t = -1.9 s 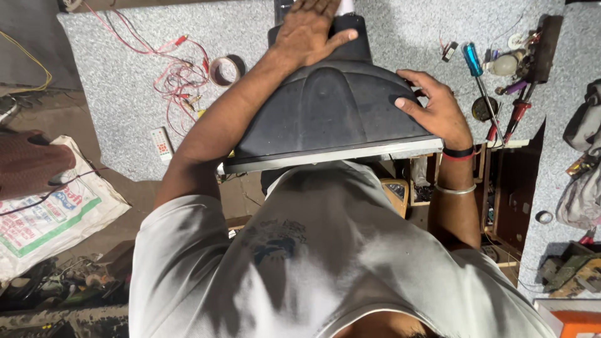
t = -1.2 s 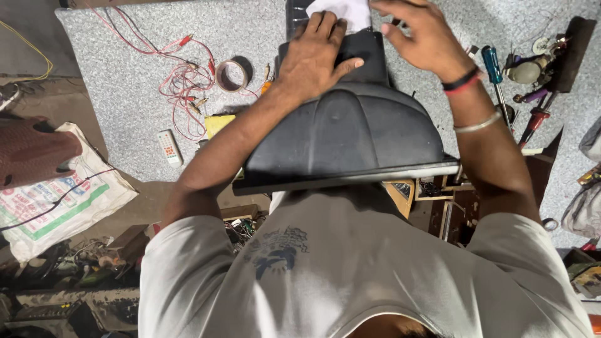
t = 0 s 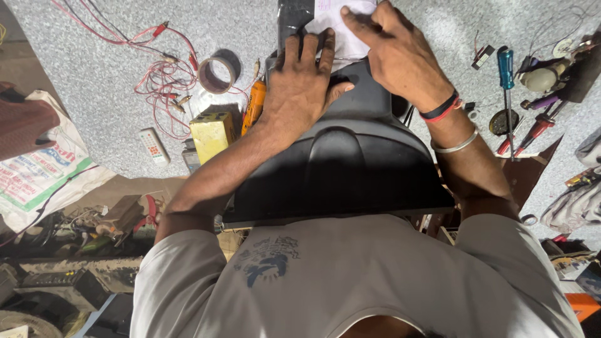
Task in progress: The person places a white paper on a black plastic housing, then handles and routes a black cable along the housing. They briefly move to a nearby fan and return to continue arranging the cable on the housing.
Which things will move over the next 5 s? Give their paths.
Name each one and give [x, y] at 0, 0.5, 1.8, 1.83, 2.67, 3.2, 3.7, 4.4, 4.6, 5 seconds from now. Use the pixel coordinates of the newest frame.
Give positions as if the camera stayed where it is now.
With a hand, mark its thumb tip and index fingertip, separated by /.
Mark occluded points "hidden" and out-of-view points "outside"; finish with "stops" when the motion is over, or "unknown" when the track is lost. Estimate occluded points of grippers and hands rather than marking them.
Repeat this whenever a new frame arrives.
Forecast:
black CRT television housing: [336, 141] [339, 140] [335, 128] [336, 128] [327, 130] [332, 125] [331, 123] [332, 123] [334, 123] [342, 125]
white paper slip: [344, 28] [345, 25] [343, 23] [344, 23] [336, 24] [338, 28] [336, 25] [335, 22] [334, 25] [348, 46]
left hand: [353, 89]/[327, 35] [352, 80]/[326, 37] [313, 1]/outside outside outside outside outside outside outside outside
right hand: [374, 42]/[346, 12] [382, 31]/[362, 24] [373, 13]/outside [368, 6]/outside outside outside [328, 7]/outside outside outside outside

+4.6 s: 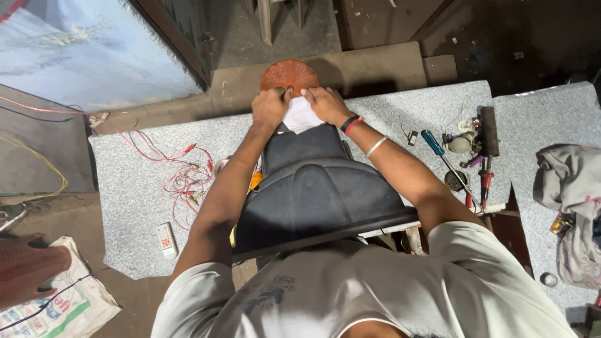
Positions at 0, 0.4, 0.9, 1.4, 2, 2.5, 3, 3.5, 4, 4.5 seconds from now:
black CRT television housing: [315, 183] [320, 180] [315, 176] [317, 180] [315, 179] [312, 179] [313, 178] [315, 181] [316, 185] [315, 201]
white paper slip: [300, 115] [310, 123] [310, 118] [305, 117] [303, 115] [302, 116] [303, 121] [303, 119] hidden hidden
left hand: [293, 88]/[286, 93] [307, 94]/[300, 85] [308, 89]/[297, 90] [305, 87]/[294, 85] [305, 94]/[282, 89] [300, 104]/[267, 92] [298, 134]/[270, 128] [271, 154]/[259, 134] [231, 175]/[244, 154] [207, 221]/[232, 185]
right hand: [298, 86]/[303, 96] [301, 91]/[296, 84] [302, 90]/[300, 86] [299, 91]/[298, 89] [292, 107]/[293, 92] [291, 104]/[296, 91] [311, 116]/[322, 121] [353, 121]/[347, 114] [393, 160]/[367, 152] [438, 179]/[395, 161]

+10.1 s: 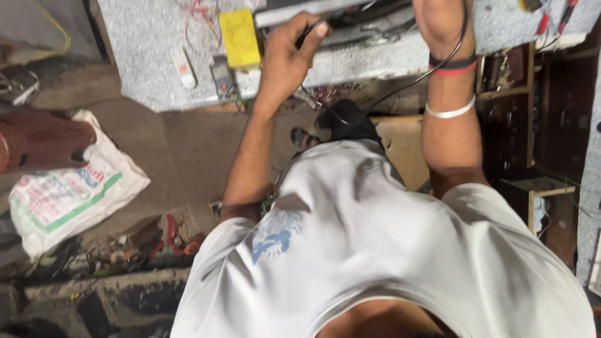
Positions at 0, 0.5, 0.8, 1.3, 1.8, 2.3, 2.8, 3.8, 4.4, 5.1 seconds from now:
black power cable: [404, 86] [307, 9] outside outside [413, 4] outside outside outside outside outside
left hand: [327, 27]/[326, 30] outside outside outside [407, 17]/[399, 8] outside outside outside [266, 6]/outside outside

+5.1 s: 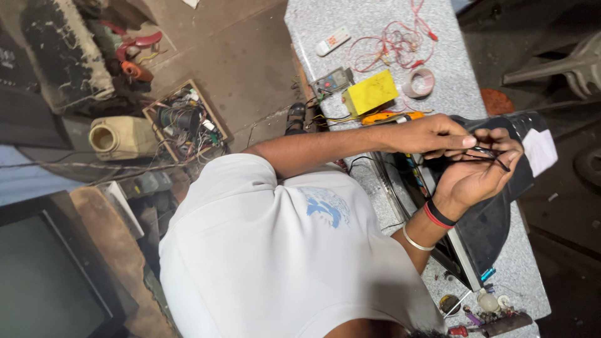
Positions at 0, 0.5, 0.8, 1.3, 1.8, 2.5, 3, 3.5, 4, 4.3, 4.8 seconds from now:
black power cable: [486, 154] [485, 162] [477, 145] [500, 172] [470, 176] [453, 191] [444, 186] [451, 198] [456, 209] [448, 204] [458, 135]
left hand: [469, 134]/[447, 155] [465, 154]/[444, 154] [472, 139]/[454, 146] [487, 158]/[472, 166] [451, 182]/[468, 168] [453, 196]/[442, 188] [446, 195]/[440, 185] [445, 208]/[463, 192] [446, 216]/[440, 208] [439, 212]/[434, 200] [468, 139]/[454, 149]
right hand: [515, 152]/[504, 146] [517, 144]/[527, 134] [475, 155]/[486, 137] [551, 183]/[575, 173] [517, 172]/[518, 169] [526, 215]/[496, 202] [522, 209]/[488, 210] [524, 233]/[482, 230] [516, 222]/[472, 220] [508, 212]/[472, 206] [448, 193]/[434, 195]

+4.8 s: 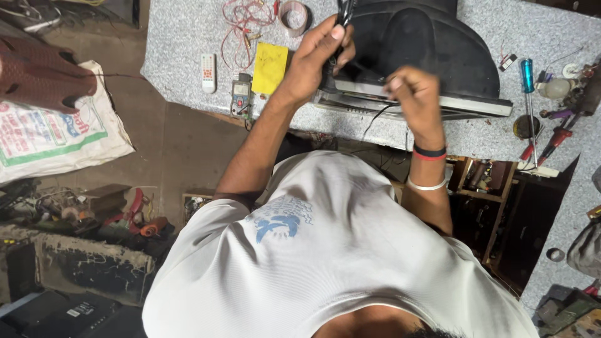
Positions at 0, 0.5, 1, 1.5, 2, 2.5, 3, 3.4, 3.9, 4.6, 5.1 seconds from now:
black power cable: [340, 33] [402, 64] [424, 67] [389, 85] [387, 77] [397, 77] [323, 4] [380, 62] [397, 89] [418, 132] [415, 137]
left hand: [342, 32]/[348, 48] [391, 80]/[391, 67] [397, 90]/[407, 66] [388, 103]/[400, 73] [389, 91]/[378, 84] [391, 83]/[377, 97] [318, 11]/[332, 34] [372, 60]/[375, 69] [391, 105]/[393, 82] [407, 142]/[410, 132] [409, 148]/[400, 135]
right hand: [392, 76]/[387, 87] [445, 43]/[454, 30] [417, 44]/[428, 23] [422, 45]/[415, 18] [393, 48]/[400, 57] [415, 56]/[403, 68] [379, 100]/[376, 83] [425, 55]/[425, 58] [416, 79]/[439, 62] [429, 115]/[435, 119] [424, 120]/[431, 127]

